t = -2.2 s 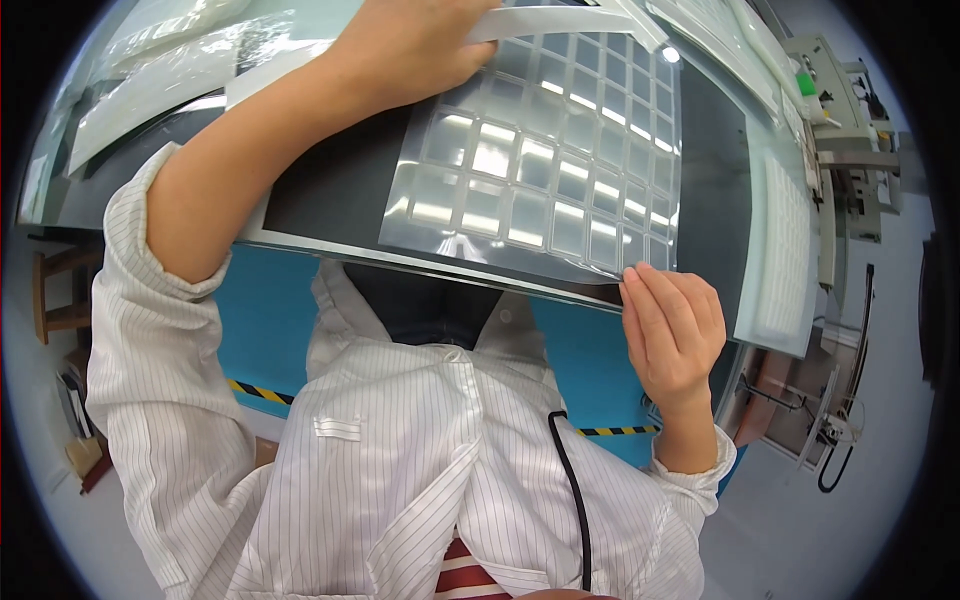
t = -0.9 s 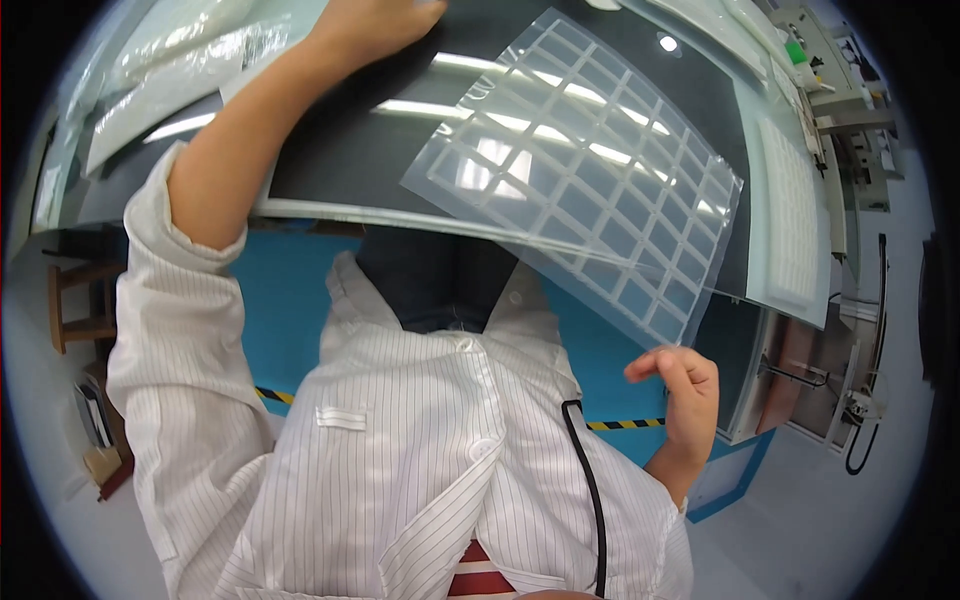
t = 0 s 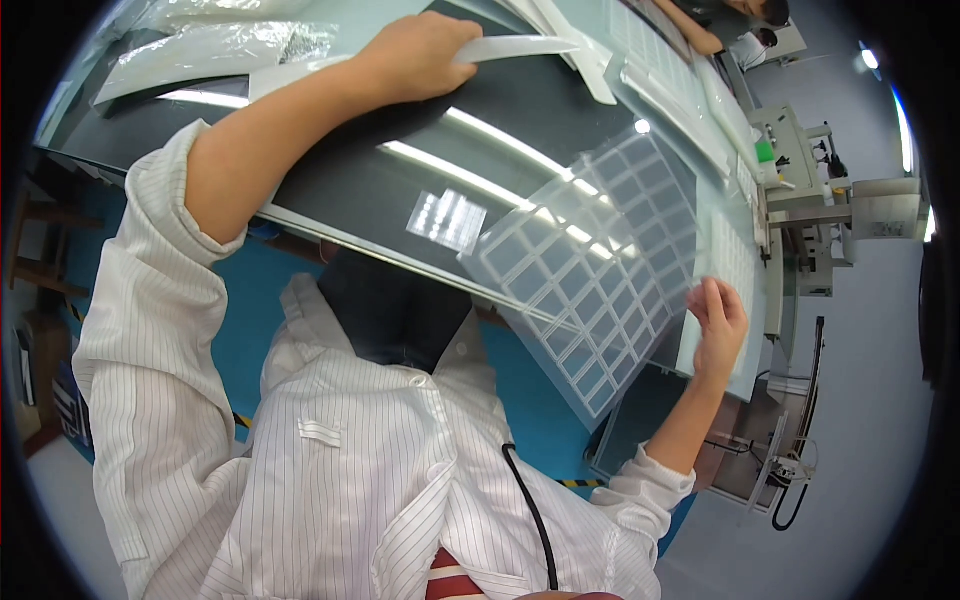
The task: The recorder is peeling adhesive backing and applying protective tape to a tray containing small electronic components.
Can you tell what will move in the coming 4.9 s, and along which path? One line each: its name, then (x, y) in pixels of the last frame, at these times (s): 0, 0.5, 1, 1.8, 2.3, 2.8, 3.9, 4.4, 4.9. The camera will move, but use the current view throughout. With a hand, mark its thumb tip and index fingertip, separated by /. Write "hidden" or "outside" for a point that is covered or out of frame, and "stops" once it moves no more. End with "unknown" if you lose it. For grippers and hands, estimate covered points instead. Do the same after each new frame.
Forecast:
clear plastic grid tray: (597, 270) (518, 203) (529, 220) (529, 220) (528, 213) (494, 206) (507, 225) stops
long white tape backing strip: (480, 49) (461, 45) (482, 88) (493, 79) (479, 55) (456, 27) (592, 123) (589, 136) (589, 148)
bunch of white paper strips: (567, 39) (567, 39) outside outside (523, 2) stops
left hand: (466, 62)/(464, 52) (471, 56)/(457, 49) (468, 101)/(474, 71) (469, 92)/(480, 62) (464, 66)/(465, 53) (451, 43)/(442, 36) (588, 139)/(594, 107) (577, 137)/(574, 124) (583, 132)/(564, 133)
right hand: (710, 283)/(706, 275) (615, 136)/(634, 123) (596, 45)/(595, 38) (581, 58)/(591, 27) (637, 150)/(630, 133) (621, 159)/(630, 136) (619, 138)/(631, 115) (617, 161)/(630, 145) (621, 162)/(626, 154)

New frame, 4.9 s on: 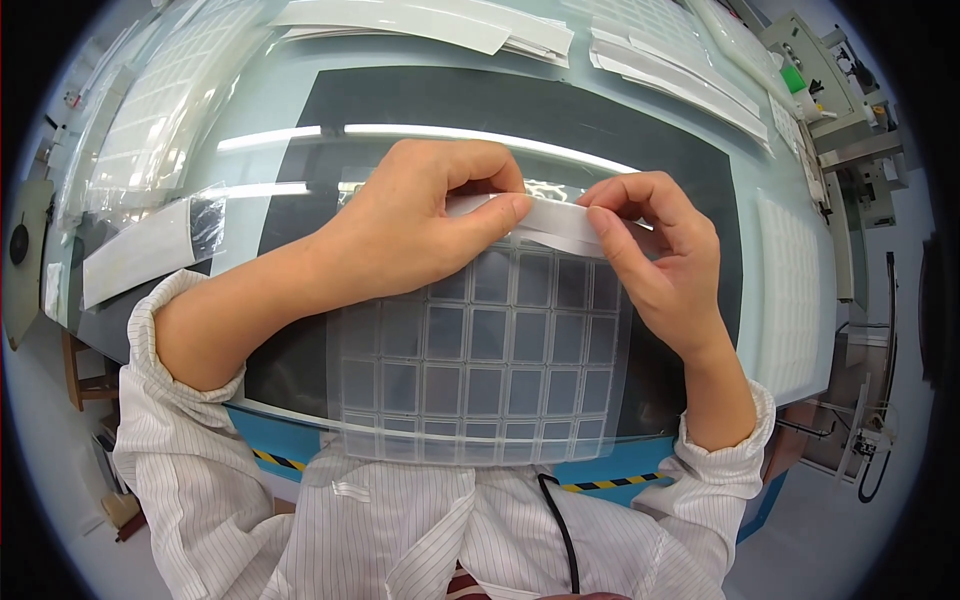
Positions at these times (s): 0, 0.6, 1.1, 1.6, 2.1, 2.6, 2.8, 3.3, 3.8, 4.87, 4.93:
long white tape backing strip: (540, 219) (561, 300) (560, 300) (561, 298) (559, 303) (559, 298) (559, 297) (554, 297) (555, 297) (558, 295) (559, 291)
left hand: (521, 205)/(502, 209) (536, 283)/(544, 267) (533, 283)/(539, 273) (531, 283)/(539, 270) (528, 292)/(535, 270) (529, 288)/(533, 266) (530, 284)/(534, 267) (527, 282)/(537, 263) (530, 285)/(534, 268) (535, 281)/(531, 268) (538, 280)/(532, 266)
right hand: (595, 219)/(599, 204) (595, 194)/(598, 199) (588, 204)/(593, 207) (587, 200)/(590, 203) (581, 205)/(590, 202) (581, 202)/(592, 203) (588, 200)/(596, 201) (586, 199)/(592, 201) (590, 202)/(597, 204) (579, 181)/(593, 169) (577, 179)/(589, 165)

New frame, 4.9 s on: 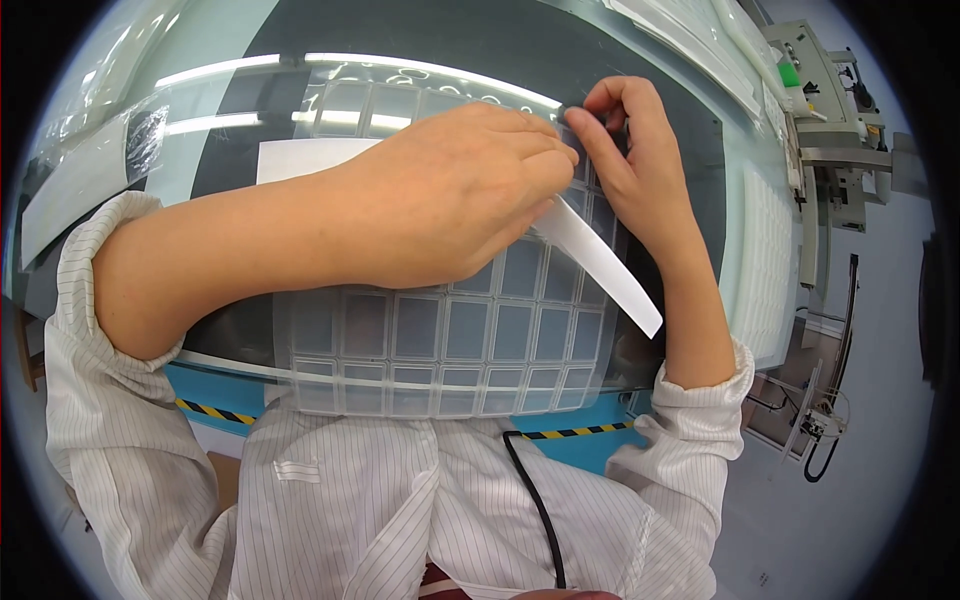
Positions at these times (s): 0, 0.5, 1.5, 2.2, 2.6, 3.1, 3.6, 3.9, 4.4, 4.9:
clear plastic grid tray: (446, 237) (452, 239) (464, 245) stops
long white tape backing strip: (555, 222) (554, 181) (598, 228) (596, 227) (598, 228) (595, 234) (598, 228) (609, 194) (591, 191) (588, 283)
left hand: (532, 208)/(527, 192) (525, 165)/(506, 161) (562, 211)/(580, 195) (565, 209)/(577, 198) (565, 214)/(572, 201) (557, 216)/(569, 201) (568, 211)/(573, 198) (576, 178)/(573, 171) (558, 172)/(548, 167) (548, 263)/(564, 253)
right hand: (577, 109)/(591, 98) (604, 191)/(605, 178) (620, 148)/(620, 149) (610, 149)/(621, 148) (614, 150)/(622, 151) (619, 149)/(618, 155) (603, 133)/(614, 124) (660, 140)/(645, 139) (634, 190)/(634, 181) (622, 193)/(623, 196)

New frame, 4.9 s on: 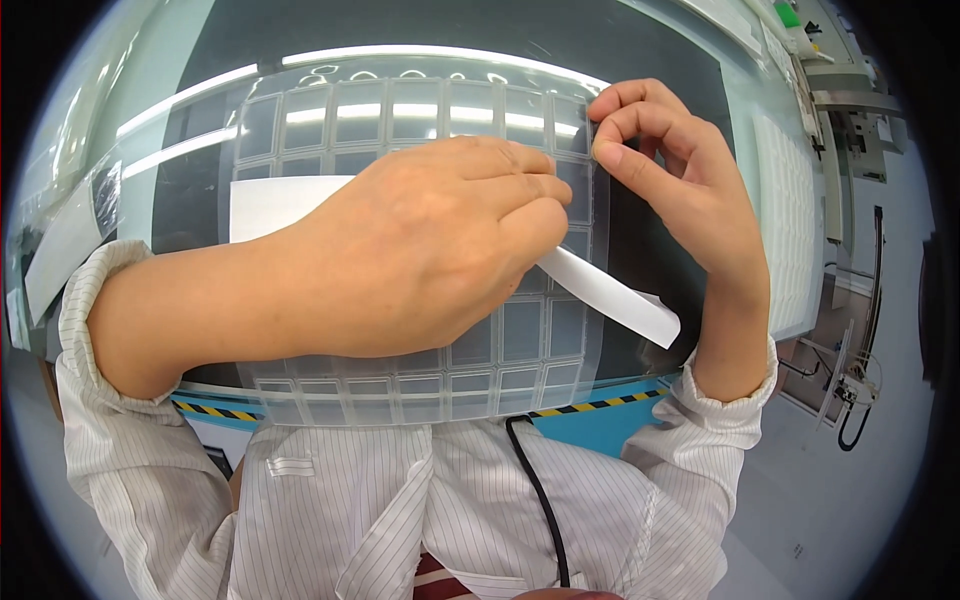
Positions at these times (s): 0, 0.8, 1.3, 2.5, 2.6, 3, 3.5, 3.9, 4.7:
long white tape backing strip: (561, 265) (560, 256) (574, 266) (575, 279) (572, 295) (583, 293) (582, 237) (549, 208) (543, 280)
left hand: (512, 246)/(527, 233) (512, 233)/(528, 222) (504, 250)/(536, 228) (516, 254)/(521, 227) (520, 267)/(516, 240) (519, 271)/(513, 246) (533, 222)/(539, 206) (530, 186)/(481, 176) (465, 260)/(496, 239)
right hand: (602, 151)/(605, 155) (593, 163)/(606, 156) (604, 150)/(607, 152) (601, 155)/(595, 153) (598, 155)/(596, 154) (603, 143)/(604, 146) (626, 113)/(619, 100) (587, 196)/(587, 172) (575, 151)/(583, 148)

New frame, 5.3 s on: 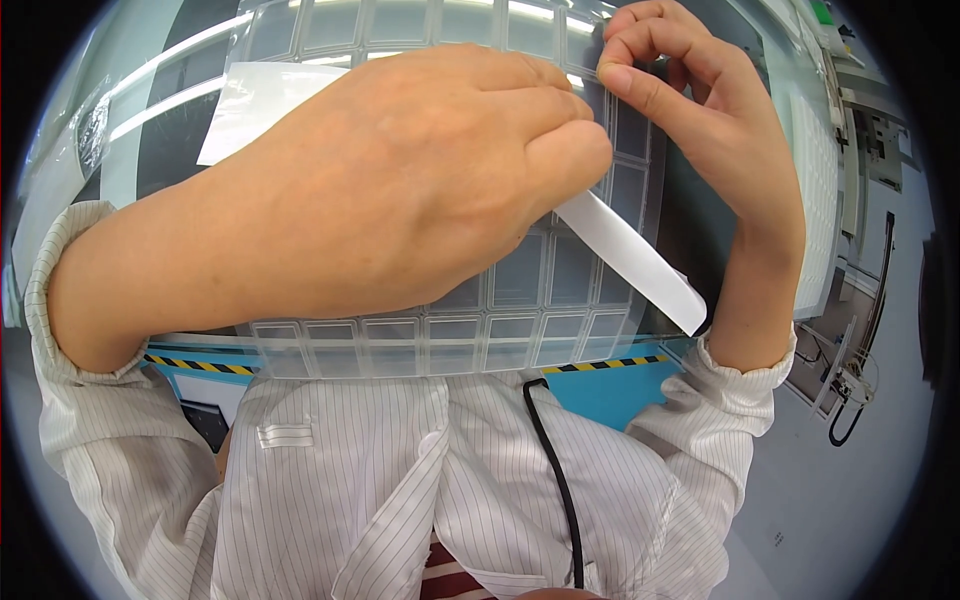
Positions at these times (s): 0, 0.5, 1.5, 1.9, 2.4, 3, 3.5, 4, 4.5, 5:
long white tape backing strip: (579, 211) (602, 179) (597, 231) (596, 241) (592, 238) (542, 106) (500, 89) (531, 105) (530, 105) (540, 86)
left hand: (482, 183)/(529, 158) (547, 156)/(540, 137) (487, 196)/(508, 174) (491, 207)/(506, 184) (485, 208)/(505, 182) (495, 96)/(465, 69) (464, 87)/(416, 90) (452, 109)/(480, 71) (442, 105)/(477, 69) (471, 75)/(486, 52)
right hand: (667, 128)/(651, 112) (627, 74)/(614, 75) (606, 84)/(620, 77) (620, 82)/(617, 82) (602, 74)/(610, 69) (585, 114)/(584, 78) (600, 69)/(611, 57) (567, 9)/(578, 16) (559, 5)/(570, 12) outside/(562, 8)

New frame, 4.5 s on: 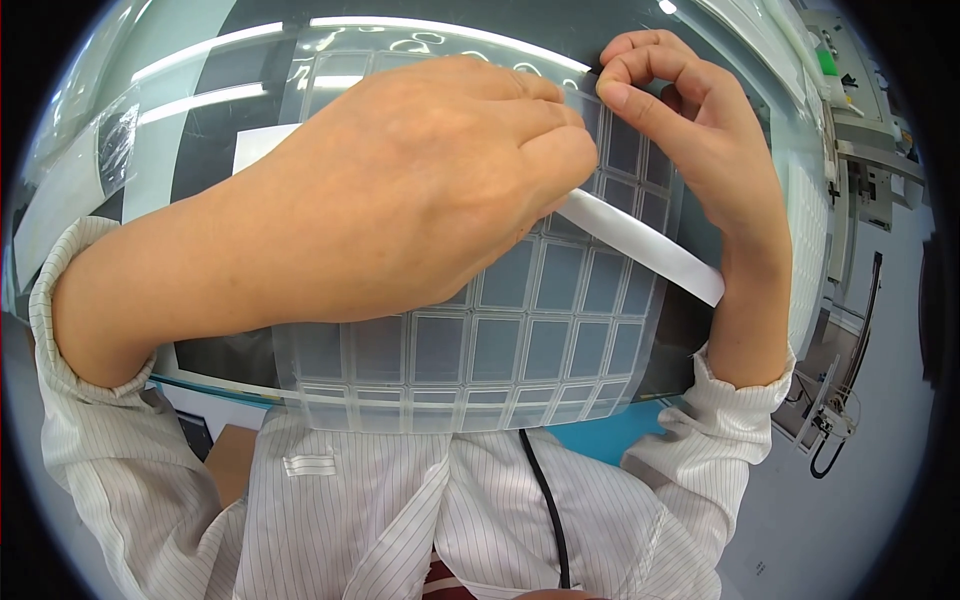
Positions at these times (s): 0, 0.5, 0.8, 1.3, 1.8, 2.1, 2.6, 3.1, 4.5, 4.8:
clear plastic grid tray: (480, 228) (479, 230) (486, 231) (471, 237) (466, 241) (459, 238) (464, 256) (464, 256) (469, 233) (468, 231)
long white tape backing strip: (579, 208) (588, 190) (593, 181) (600, 245) (598, 247) (597, 249) (585, 229) (539, 157) (534, 211) (533, 194)
left hand: (498, 195)/(536, 166) (527, 169)/(546, 150) (528, 157)/(558, 136) (511, 223)/(509, 195) (516, 228)/(516, 200) (530, 227)/(512, 209) (534, 208)/(540, 181) (505, 158)/(432, 143) (449, 206)/(459, 173) (467, 178)/(474, 150)
right hand: (608, 98)/(614, 103) (613, 89)/(606, 96) (613, 103)/(605, 98) (603, 105)/(611, 105) (602, 94)/(606, 89) (610, 93)/(605, 94) (612, 65)/(627, 51) (592, 161)/(591, 123) (566, 77)/(572, 82) (567, 76)/(571, 82)

